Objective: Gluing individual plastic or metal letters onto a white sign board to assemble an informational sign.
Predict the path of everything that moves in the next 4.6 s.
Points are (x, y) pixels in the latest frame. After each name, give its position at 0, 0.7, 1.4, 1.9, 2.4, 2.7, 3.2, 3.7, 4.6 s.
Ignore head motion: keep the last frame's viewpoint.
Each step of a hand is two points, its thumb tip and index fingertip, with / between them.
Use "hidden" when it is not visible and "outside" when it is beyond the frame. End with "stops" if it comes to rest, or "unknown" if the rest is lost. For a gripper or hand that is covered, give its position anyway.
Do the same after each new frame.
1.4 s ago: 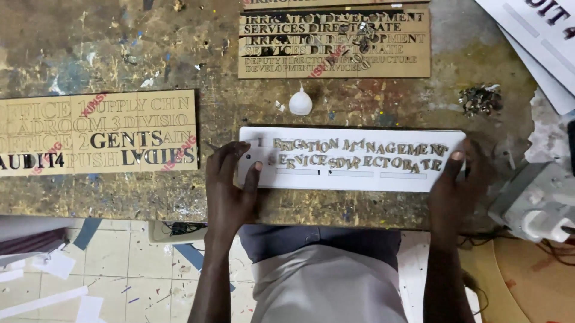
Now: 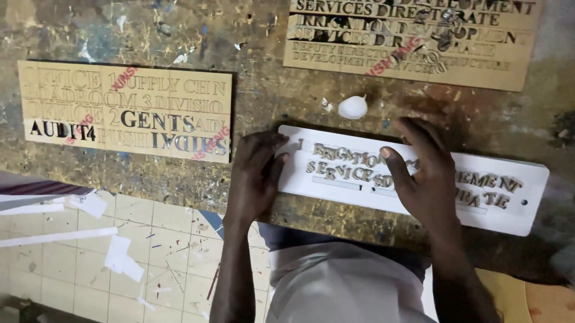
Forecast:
white glue bottle: (352, 108) (363, 118) (371, 143) (372, 144) (418, 166) (410, 182) (412, 205) (372, 199) (391, 121)
left hand: (284, 155)/(287, 139) (289, 147)/(296, 139) (294, 152)/(302, 142) (294, 157)/(304, 140) (330, 173)/(339, 152) (299, 176)/(306, 168) (325, 191)/(330, 176) (311, 185)/(320, 170) (309, 185)/(315, 170)
right hand: (387, 149)/(397, 120) (346, 125)/(350, 108) (361, 152)/(356, 131) (364, 153)/(361, 128) (399, 166)/(407, 143) (393, 187)/(401, 165) (392, 205)/(394, 184) (359, 205)/(356, 189) (350, 187)/(346, 170)

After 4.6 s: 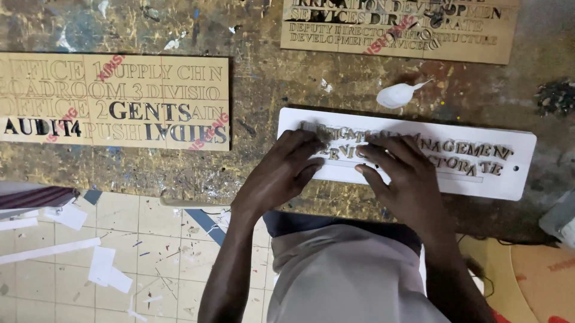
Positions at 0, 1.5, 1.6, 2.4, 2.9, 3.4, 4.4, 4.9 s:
cut-out letters spelling SERVICES DIRECTORATE: (400, 159) (404, 161) (405, 161) (409, 160) (412, 160) (413, 161) (415, 163) (423, 163)
left hand: (319, 165)/(325, 149) (331, 161)/(333, 150) (330, 160)/(334, 149) (333, 163)/(336, 147) (333, 162)/(338, 149) (332, 163)/(337, 151) (339, 175)/(342, 156) (366, 171)/(375, 156)
right hand: (361, 162)/(357, 145) (359, 157)/(352, 155) (359, 160)/(353, 157) (345, 163)/(347, 152) (349, 159)/(348, 158) (344, 164)/(345, 159) (365, 162)/(361, 153) (390, 160)/(381, 153)

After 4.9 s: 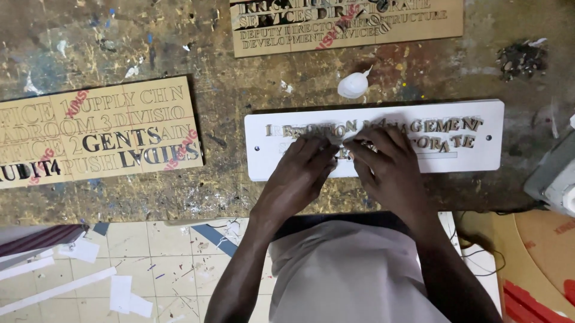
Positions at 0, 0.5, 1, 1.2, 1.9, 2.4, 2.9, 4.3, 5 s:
cut-out letters spelling SERVICES DIRECTORATE: (376, 151) (373, 153) (375, 154) (376, 158) (369, 156) (359, 161) (359, 159) (374, 159) (374, 159)
left hand: (334, 166)/(340, 149) (345, 168)/(349, 156) (369, 170)/(373, 155) (374, 172)/(378, 154) (406, 169)/(412, 150) (441, 170)/(447, 149) (463, 169)/(467, 150) (283, 165)/(286, 151) (295, 144)/(300, 133)
right hand: (354, 151)/(345, 146) (385, 148)/(371, 140) (392, 163)/(378, 151) (413, 156)/(396, 144) (460, 156)/(438, 145) (454, 162)/(441, 147) (489, 154)/(472, 138) (322, 149)/(313, 136) (338, 139)/(336, 120)

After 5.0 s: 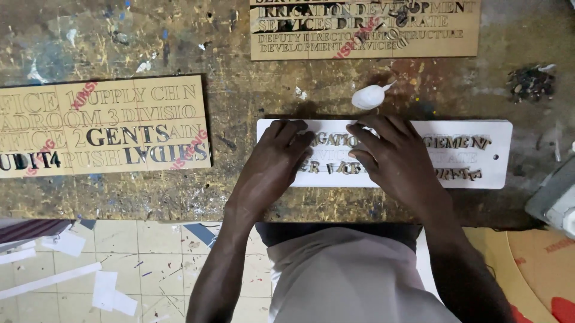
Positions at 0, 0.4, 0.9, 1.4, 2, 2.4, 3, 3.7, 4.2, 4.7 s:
left hand: (309, 151)/(314, 139) (306, 150)/(312, 140) (313, 146)/(317, 139) (315, 145)/(322, 138) (342, 146)/(345, 140) (358, 144)/(361, 137) (380, 145)/(383, 132) (382, 167)/(382, 156) (374, 162)/(374, 151) (356, 157)/(353, 149)
right hand: (352, 149)/(351, 130) (341, 150)/(339, 134) (335, 146)/(335, 135) (340, 146)/(340, 137) (364, 148)/(363, 138) (381, 146)/(380, 137) (402, 145)/(398, 136) (413, 155)/(407, 153) (423, 148)/(418, 146) (436, 149)/(432, 143)

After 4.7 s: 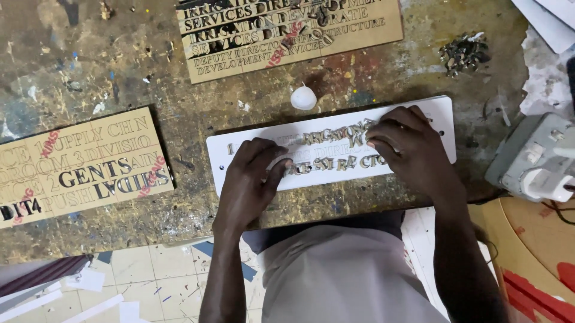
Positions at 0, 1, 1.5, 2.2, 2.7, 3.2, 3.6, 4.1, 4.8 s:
white glue bottle: (304, 98) (308, 99) (370, 110) (319, 139) (303, 140) (299, 141) stops
cut-out letter R: (307, 139) (307, 139) (256, 149) (185, 163) (219, 149) stops
left hand: (288, 159)/(287, 152) (242, 159)/(245, 151) (294, 148)/(297, 142) (174, 173)/(181, 161) (209, 155)/(206, 144) (206, 157)/(201, 149) stops
right hand: (370, 138)/(366, 133) (303, 110)/(298, 89) (350, 119)/(361, 85) (309, 147)/(306, 140) (286, 149)/(295, 133) (287, 150)/(292, 135) stops

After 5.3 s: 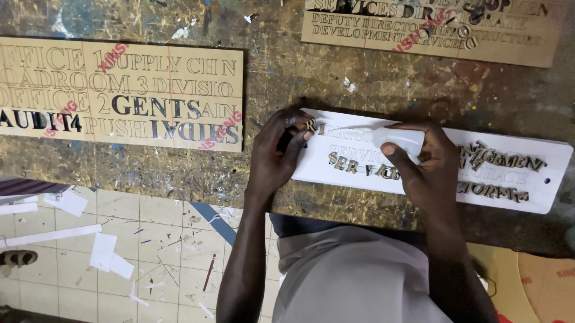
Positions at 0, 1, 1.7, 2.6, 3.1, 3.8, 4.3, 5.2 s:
white glue bottle: (398, 141) (402, 142) (402, 144) (402, 144) (404, 142) (404, 141) (424, 130) (426, 81)
cut-out letter R: (310, 126) (310, 125) (310, 125) (310, 125) (311, 125) (310, 125) (311, 130) (334, 148)
left hand: (306, 131)/(306, 125) (306, 131)/(306, 126) (305, 130)/(305, 123) (306, 131)/(305, 126) (306, 131)/(304, 126) (306, 132)/(307, 122) (310, 136)/(306, 126) (328, 155)/(330, 143)
right hand: (388, 148)/(399, 131) (392, 152)/(404, 135) (390, 153)/(401, 135) (393, 151)/(403, 135) (395, 149)/(406, 132) (393, 147)/(405, 131) (404, 141)/(423, 120) (355, 159)/(352, 147)

